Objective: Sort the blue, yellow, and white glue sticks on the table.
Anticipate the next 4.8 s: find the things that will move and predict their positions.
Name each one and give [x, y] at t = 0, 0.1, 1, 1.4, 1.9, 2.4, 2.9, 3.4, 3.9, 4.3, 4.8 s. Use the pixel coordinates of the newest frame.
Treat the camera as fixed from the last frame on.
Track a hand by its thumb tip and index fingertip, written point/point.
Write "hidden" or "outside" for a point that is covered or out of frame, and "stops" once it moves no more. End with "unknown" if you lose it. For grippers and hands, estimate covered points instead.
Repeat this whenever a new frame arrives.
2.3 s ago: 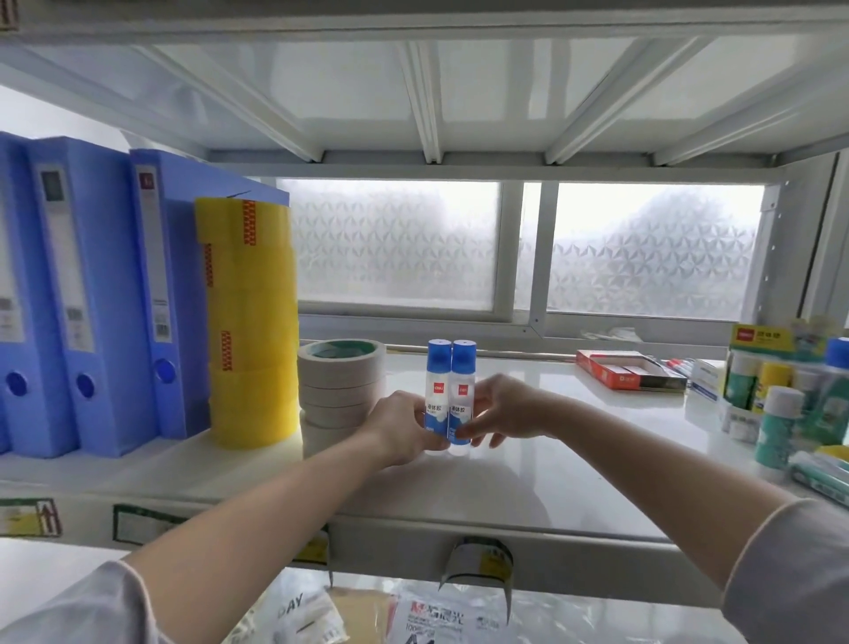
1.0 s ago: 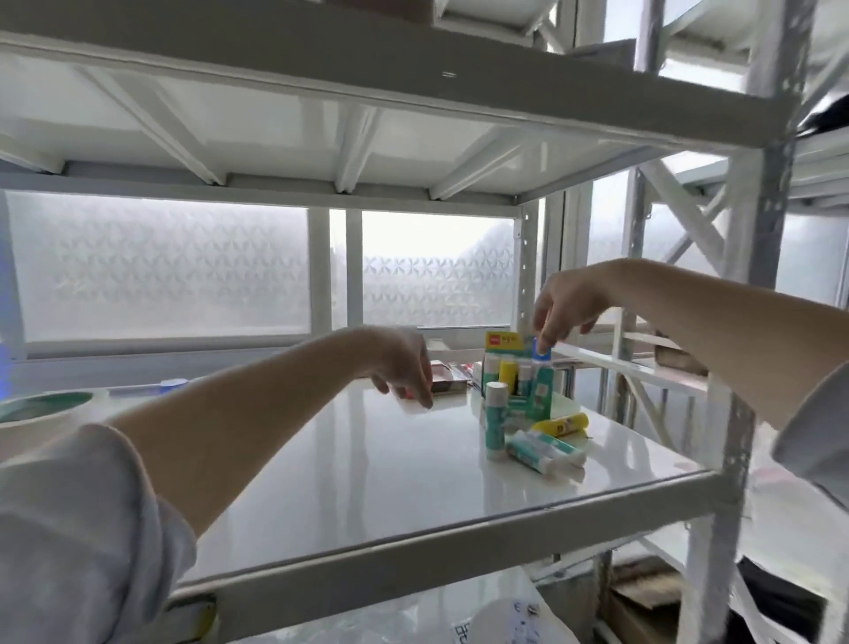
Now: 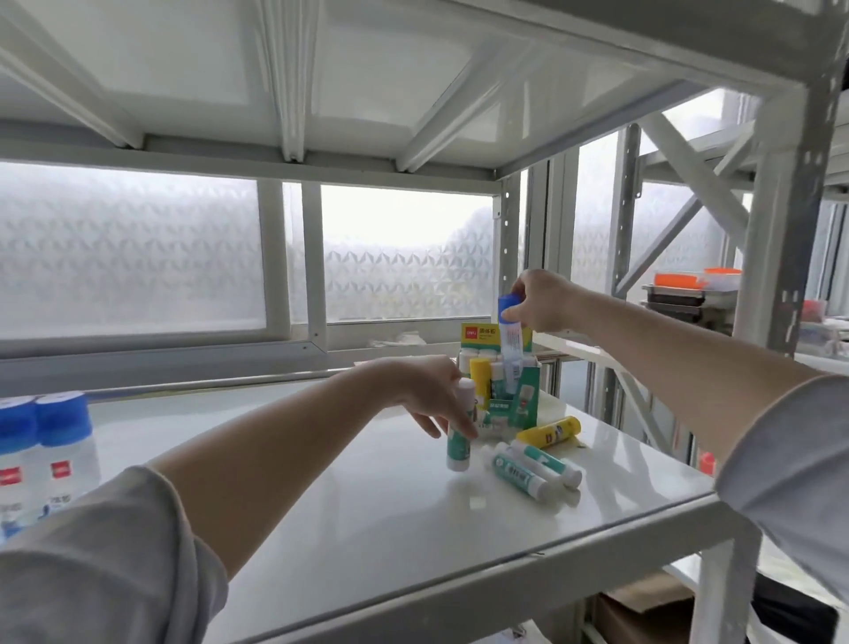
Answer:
blue-capped glue bottle: [12, 467] [12, 467] [12, 467] [12, 467] [12, 467] [12, 467] [12, 467] [12, 467] [12, 467] [0, 498] [7, 497]
blue-capped glue bottle: [68, 457] [68, 457] [68, 457] [68, 457] [68, 457] [68, 457] [68, 457] [68, 457] [68, 457] [48, 488] [60, 486]
blue-capped glue bottle: [511, 340] [501, 319] [29, 480] outside outside outside outside outside outside [35, 498] [54, 497]
large green and white glue stick: [460, 425] [440, 418] outside outside outside [239, 469] [259, 473] stops
left hand: [474, 434]/[472, 414] [455, 427]/[449, 410] outside outside outside/[15, 502] [271, 470]/[257, 440] [281, 477]/[269, 449] [122, 413]/[136, 356] outside [27, 444]/[76, 394] [62, 429]/[89, 407]
right hand: [505, 317]/[513, 311] [495, 290]/[504, 282] [127, 405]/[153, 388] [109, 420]/[131, 406] [131, 456]/[168, 396] [271, 487]/[282, 441] [267, 504]/[280, 466] [215, 429]/[230, 356] [68, 440]/[116, 360] [74, 450]/[98, 405] [93, 450]/[119, 426]

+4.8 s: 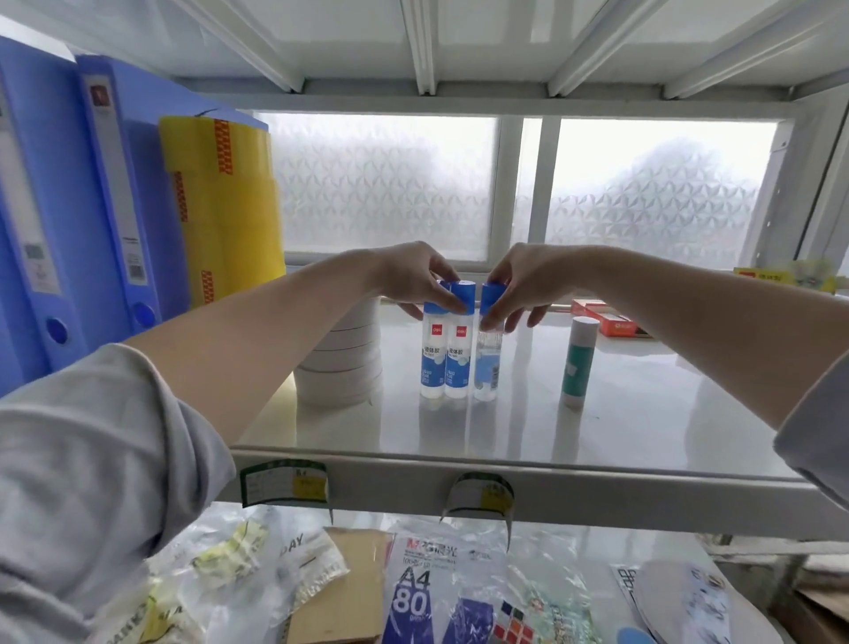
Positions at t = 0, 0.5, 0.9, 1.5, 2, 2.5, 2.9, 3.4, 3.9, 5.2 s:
blue-capped glue bottle: [434, 343] [435, 343] [434, 341] [435, 340] [435, 342] [446, 362] stops
large green and white glue stick: [578, 361] [578, 361] [578, 361] [578, 361] [578, 361] [578, 361] [578, 361] [571, 363] [550, 362] [618, 366]
small green and white glue stick: hidden hidden hidden hidden hidden outside outside outside outside [640, 361]
left hand: [465, 304]/[463, 294] [452, 309]/[460, 279] [437, 308]/[450, 284] [447, 306]/[455, 279] [468, 301]/[466, 288] [502, 261]/[498, 236] [618, 346]/[629, 303] [583, 348]/[573, 342] [567, 349]/[550, 344] [622, 352]/[619, 331]
right hand: [480, 322]/[481, 311] [477, 324]/[497, 321] [486, 323]/[485, 313] [472, 319]/[477, 308] [482, 317]/[474, 306] [556, 287]/[541, 262] [681, 348]/[663, 320] outside outside [636, 378]/[628, 360]

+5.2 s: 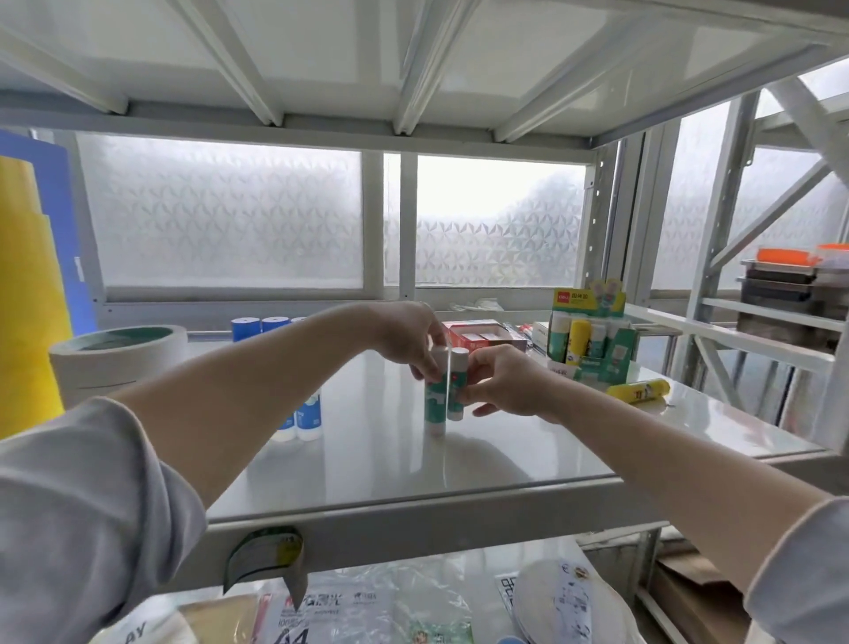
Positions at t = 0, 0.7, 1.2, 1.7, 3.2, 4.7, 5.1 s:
large green and white glue stick: [436, 390] [472, 386] hidden hidden [472, 387] stops
small green and white glue stick: [456, 384] [491, 395] stops
yellow glue stick: [577, 341] [577, 341] [577, 341] [581, 339] [368, 393] stops
yellow glue stick: [638, 392] [638, 392] [638, 392] [645, 391] [398, 392] [400, 392] [404, 364]
left hand: [440, 377]/[443, 355] [489, 368]/[482, 329] [585, 330]/[587, 318] [578, 330]/[582, 325] [394, 353]/[381, 351] [378, 385]/[386, 356] [371, 376]/[379, 356]
right hand: [458, 399]/[455, 382] [510, 406]/[500, 379] [668, 385]/[649, 358] [663, 400]/[650, 389] [394, 365]/[394, 355] [399, 386]/[391, 359] [394, 373]/[401, 359]

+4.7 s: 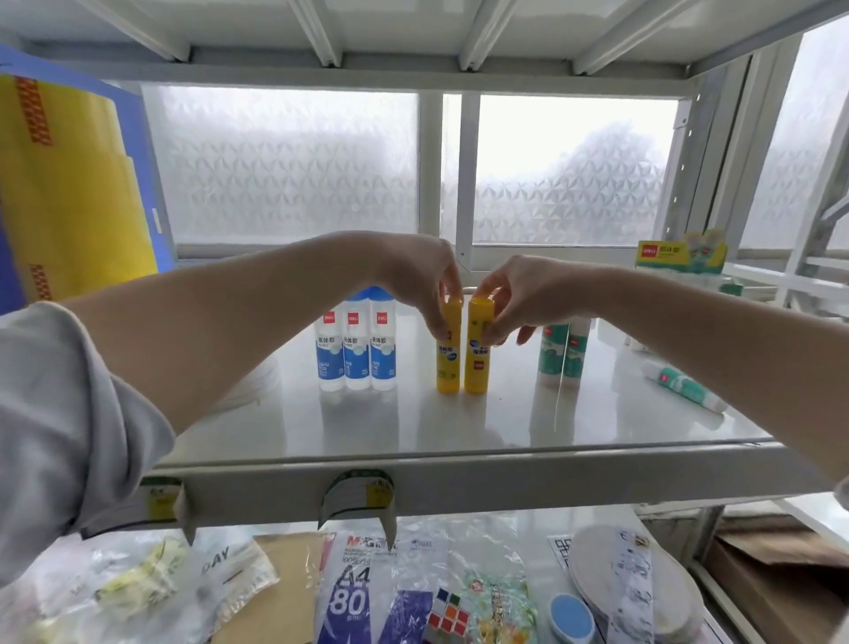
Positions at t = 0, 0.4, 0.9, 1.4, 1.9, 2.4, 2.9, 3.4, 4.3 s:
yellow glue stick: [450, 345] [444, 345] [444, 343] [437, 341] [439, 343] [440, 341] [435, 342] [442, 360] [442, 360]
yellow glue stick: [479, 345] [485, 314] [480, 249] [479, 340] [469, 343] [466, 341] [459, 341] [464, 356] [464, 356]
left hand: [457, 336]/[461, 308] [449, 327]/[454, 307] [452, 314]/[453, 301] [445, 311]/[447, 301] [448, 311]/[450, 302] [448, 311]/[456, 300] [443, 312]/[448, 300] [469, 289]/[469, 263] [609, 352]/[602, 305]
right hand: [478, 338]/[467, 311] [474, 324]/[481, 309] [485, 275]/[473, 253] [481, 348]/[469, 333] [465, 326]/[462, 317] [461, 312]/[445, 299] [457, 313]/[435, 294] [524, 273]/[505, 244] [732, 363]/[746, 361]

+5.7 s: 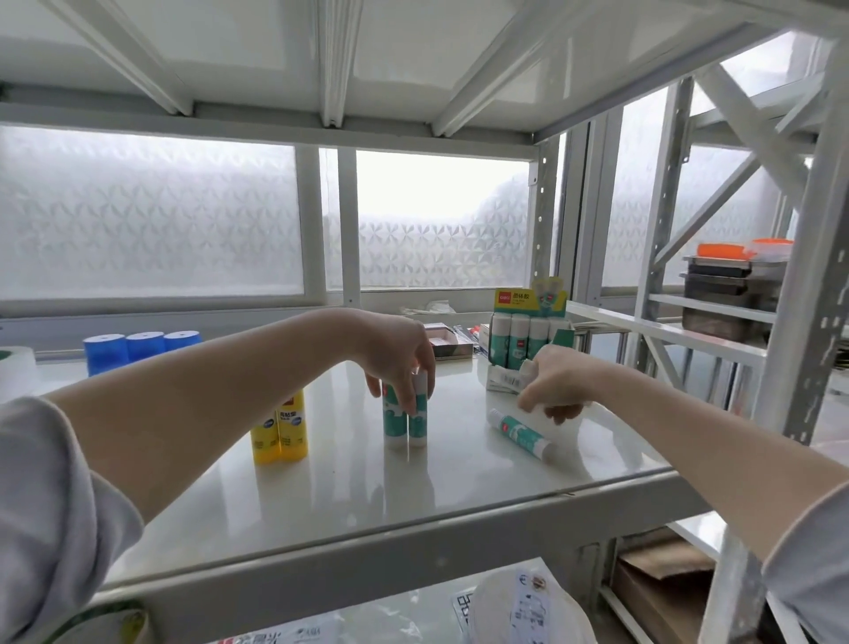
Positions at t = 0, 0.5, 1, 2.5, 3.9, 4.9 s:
large green and white glue stick: [395, 406] [428, 396] [504, 392] [494, 387] stops
small green and white glue stick: [418, 409] [449, 396] [523, 394] stops
green and white glue stick: [523, 436] [556, 409] [618, 400] [598, 418] stops
white glue stick: hidden [520, 373] [587, 358] [392, 382] [352, 407] [341, 408]
white glue stick: [529, 372] [542, 356] [613, 344] [431, 353] [389, 403] [361, 410]
left hand: [416, 410]/[428, 397] [448, 398]/[456, 383] [525, 389]/[530, 374] [375, 391]/[376, 385] [361, 411]/[360, 400] [361, 424]/[349, 392]
right hand: [523, 412]/[532, 407] [528, 402]/[543, 390] [588, 386]/[607, 382] [411, 348]/[417, 377] [380, 423]/[393, 391] [360, 433]/[353, 421]

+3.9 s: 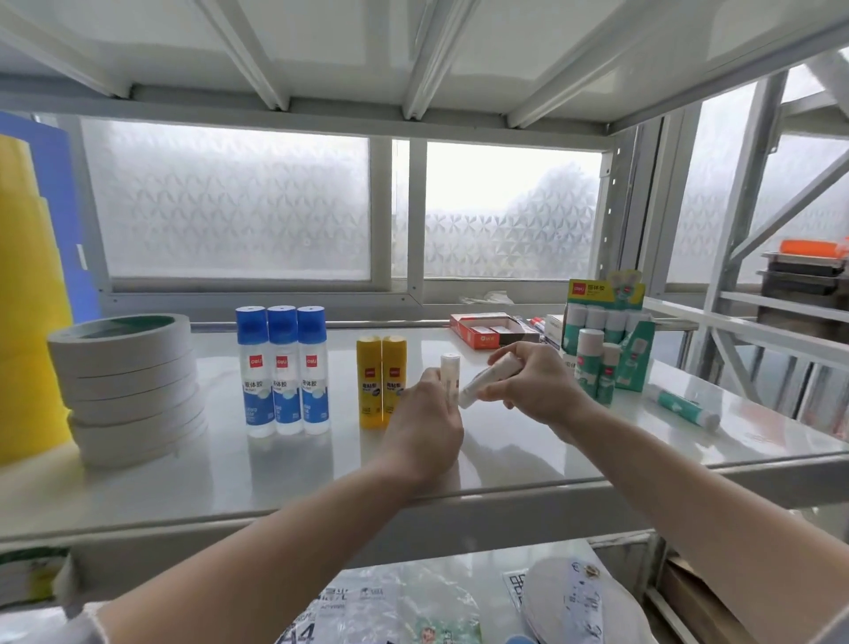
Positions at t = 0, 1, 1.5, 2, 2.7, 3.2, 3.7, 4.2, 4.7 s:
white glue stick: [488, 380] [462, 384] [462, 386] [465, 386] [464, 384] [459, 384] [458, 384] [468, 395] [468, 395]
left hand: [458, 387]/[453, 377] [456, 399]/[442, 369] [456, 401]/[447, 369] [455, 408]/[432, 360] [452, 402]/[438, 368] [451, 395]/[442, 380] [451, 404]/[436, 384] [460, 441]/[455, 408] [627, 356]/[605, 292]
right hand: [473, 399]/[485, 370] [454, 407]/[448, 395] [450, 419]/[458, 399] [463, 422]/[462, 413] [461, 416]/[463, 413] [454, 412]/[456, 407] [454, 414]/[465, 398] [520, 438]/[523, 399] [678, 351]/[689, 346]

